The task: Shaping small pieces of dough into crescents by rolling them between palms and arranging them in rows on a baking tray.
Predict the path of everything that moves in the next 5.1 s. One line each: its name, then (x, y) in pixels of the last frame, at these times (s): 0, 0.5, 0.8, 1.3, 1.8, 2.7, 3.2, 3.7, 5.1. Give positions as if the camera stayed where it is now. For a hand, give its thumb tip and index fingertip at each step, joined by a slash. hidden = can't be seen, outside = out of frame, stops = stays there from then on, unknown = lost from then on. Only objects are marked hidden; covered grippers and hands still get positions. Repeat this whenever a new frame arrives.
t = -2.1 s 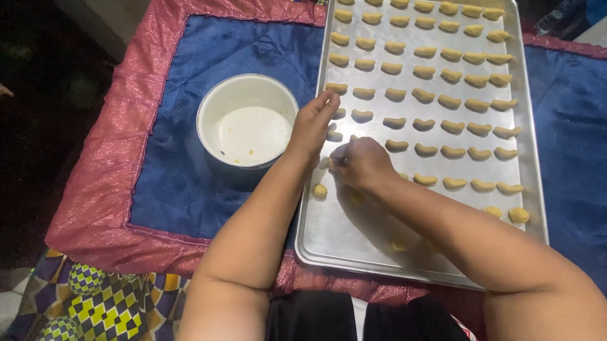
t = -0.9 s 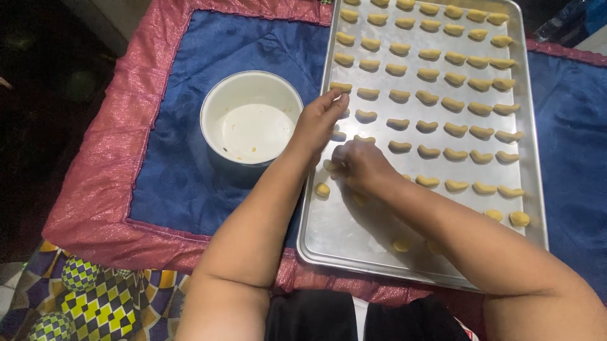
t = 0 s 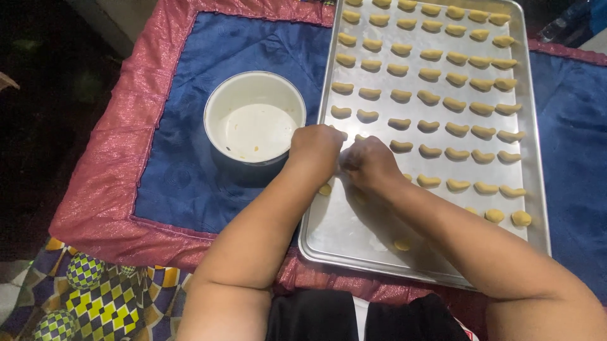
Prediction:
small yellow dough piece: (324, 189) (324, 189) (324, 189) (324, 189) hidden hidden hidden (393, 186) hidden
left hand: (333, 151)/(336, 146) (328, 151)/(332, 153) (329, 153)/(335, 152) (334, 163)/(333, 155) (358, 176)/(357, 162) (317, 197)/(320, 185) (412, 164)/(417, 164) (365, 134)/(418, 148) (363, 140)/(408, 152)
right hand: (343, 168)/(347, 161) (344, 169)/(340, 162) (375, 163)/(366, 145) (397, 186)/(398, 170) (406, 183)/(406, 166) (404, 189)/(403, 171) (415, 168)/(401, 159) (432, 178)/(411, 132) (384, 163)/(429, 115)

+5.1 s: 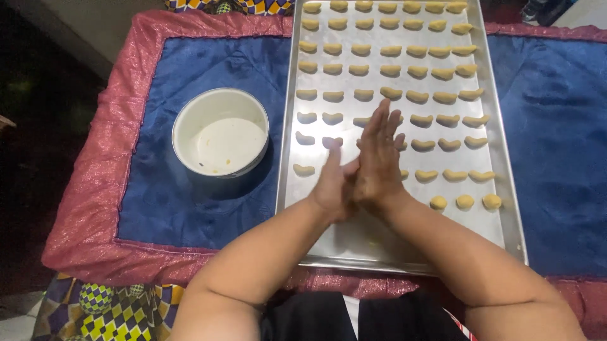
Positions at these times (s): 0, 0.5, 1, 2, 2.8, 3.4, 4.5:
left hand: (325, 141)/(372, 147) (317, 152)/(363, 145) (300, 136)/(355, 135) (324, 146)/(389, 153) (329, 137)/(372, 143) (320, 134)/(366, 141) (332, 129)/(388, 122)
right hand: (347, 160)/(379, 109) (311, 242)/(339, 149) (314, 220)/(329, 155) (341, 159)/(374, 115) (334, 172)/(367, 121) (318, 249)/(333, 158) (326, 189)/(362, 128)

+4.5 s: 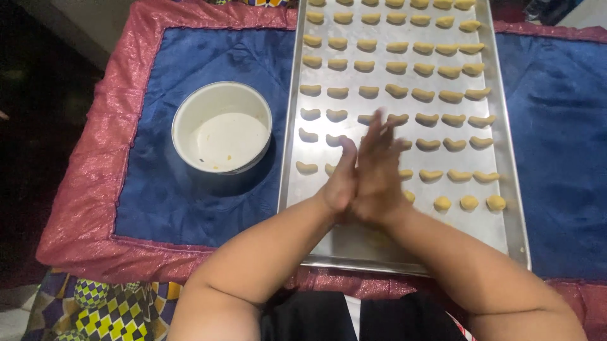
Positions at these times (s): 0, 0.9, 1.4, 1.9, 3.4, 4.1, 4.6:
left hand: (338, 124)/(396, 119) (342, 134)/(383, 140) (330, 132)/(378, 138) (304, 129)/(375, 122) (313, 136)/(380, 137) (317, 156)/(386, 112) (297, 126)/(353, 123)
right hand: (329, 185)/(368, 124) (317, 237)/(350, 147) (322, 245)/(345, 154) (337, 193)/(364, 133) (328, 244)/(356, 146) (343, 167)/(374, 124) (360, 166)/(375, 133)

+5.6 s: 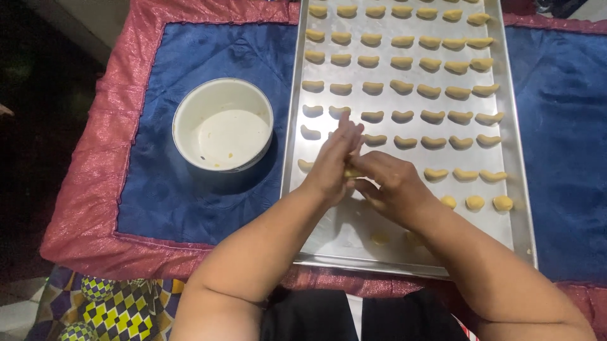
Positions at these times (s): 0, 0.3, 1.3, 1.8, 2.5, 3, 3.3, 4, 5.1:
small yellow dough piece: (352, 172) (347, 174) (300, 196) (293, 196) (292, 194) (289, 195) (297, 199) hidden hidden
left hand: (350, 121)/(343, 116) (344, 114)/(344, 116) (298, 193)/(305, 181) (296, 202)/(301, 189) (288, 196)/(288, 184) (300, 194)/(301, 161) (293, 141)/(330, 138) (274, 156)/(331, 171) (276, 192)/(342, 154)
right hand: (352, 175)/(345, 168) (349, 171)/(344, 169) (322, 198)/(316, 196) (322, 197)/(317, 192) (322, 197)/(317, 191) (318, 194)/(313, 191) (320, 198)/(316, 190) (319, 258)/(311, 188) (314, 195)/(346, 137)

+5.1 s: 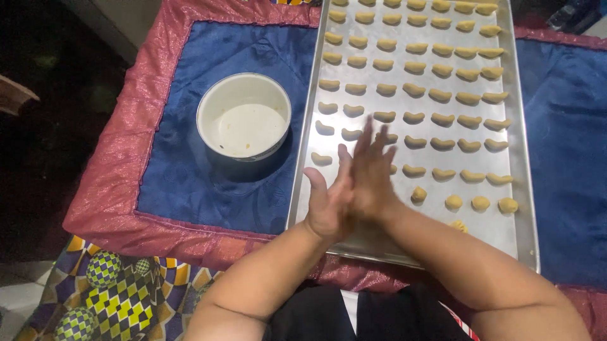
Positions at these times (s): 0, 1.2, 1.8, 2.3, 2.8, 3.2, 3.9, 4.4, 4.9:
small yellow dough piece: hidden (337, 197) (315, 179) (308, 178) (317, 182) stops
small yellow dough ball: hidden hidden hidden hidden (349, 184) (361, 175) (366, 184) hidden hidden
left hand: (294, 175)/(358, 144) (285, 158)/(331, 139) (285, 144)/(282, 121) (312, 148)/(300, 129) (313, 150)/(302, 126) (319, 149)/(318, 134) (323, 125)/(382, 125) (346, 206)/(380, 119) (342, 126)/(385, 130)
right hand: (328, 182)/(363, 128) (342, 201)/(342, 193) (334, 179)/(327, 178) (325, 188)/(323, 184) (365, 186)/(359, 173) (357, 180)/(362, 168) (350, 176)/(373, 128) (348, 203)/(380, 128) (338, 234)/(362, 143)

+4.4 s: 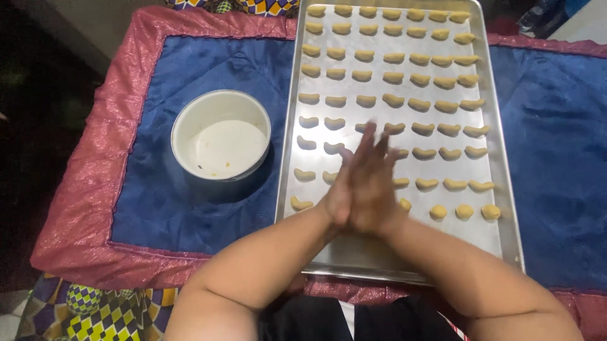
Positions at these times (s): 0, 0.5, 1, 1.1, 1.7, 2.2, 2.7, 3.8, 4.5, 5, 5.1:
left hand: (331, 224)/(361, 134) (326, 139)/(370, 141) (320, 132)/(388, 133) (345, 126)/(394, 121) (308, 129)/(372, 131) (329, 133)/(385, 139) (346, 150)/(388, 122) (316, 130)/(376, 128) (318, 138)/(371, 138) (311, 132)/(387, 129) (333, 141)/(388, 144)
right hand: (334, 219)/(362, 142) (325, 251)/(345, 159) (353, 192)/(382, 122) (331, 207)/(373, 132) (333, 193)/(358, 143) (352, 185)/(386, 119) (339, 223)/(369, 137) (346, 180)/(387, 124) (332, 246)/(358, 154) (343, 206)/(369, 140) (374, 183)/(408, 116)

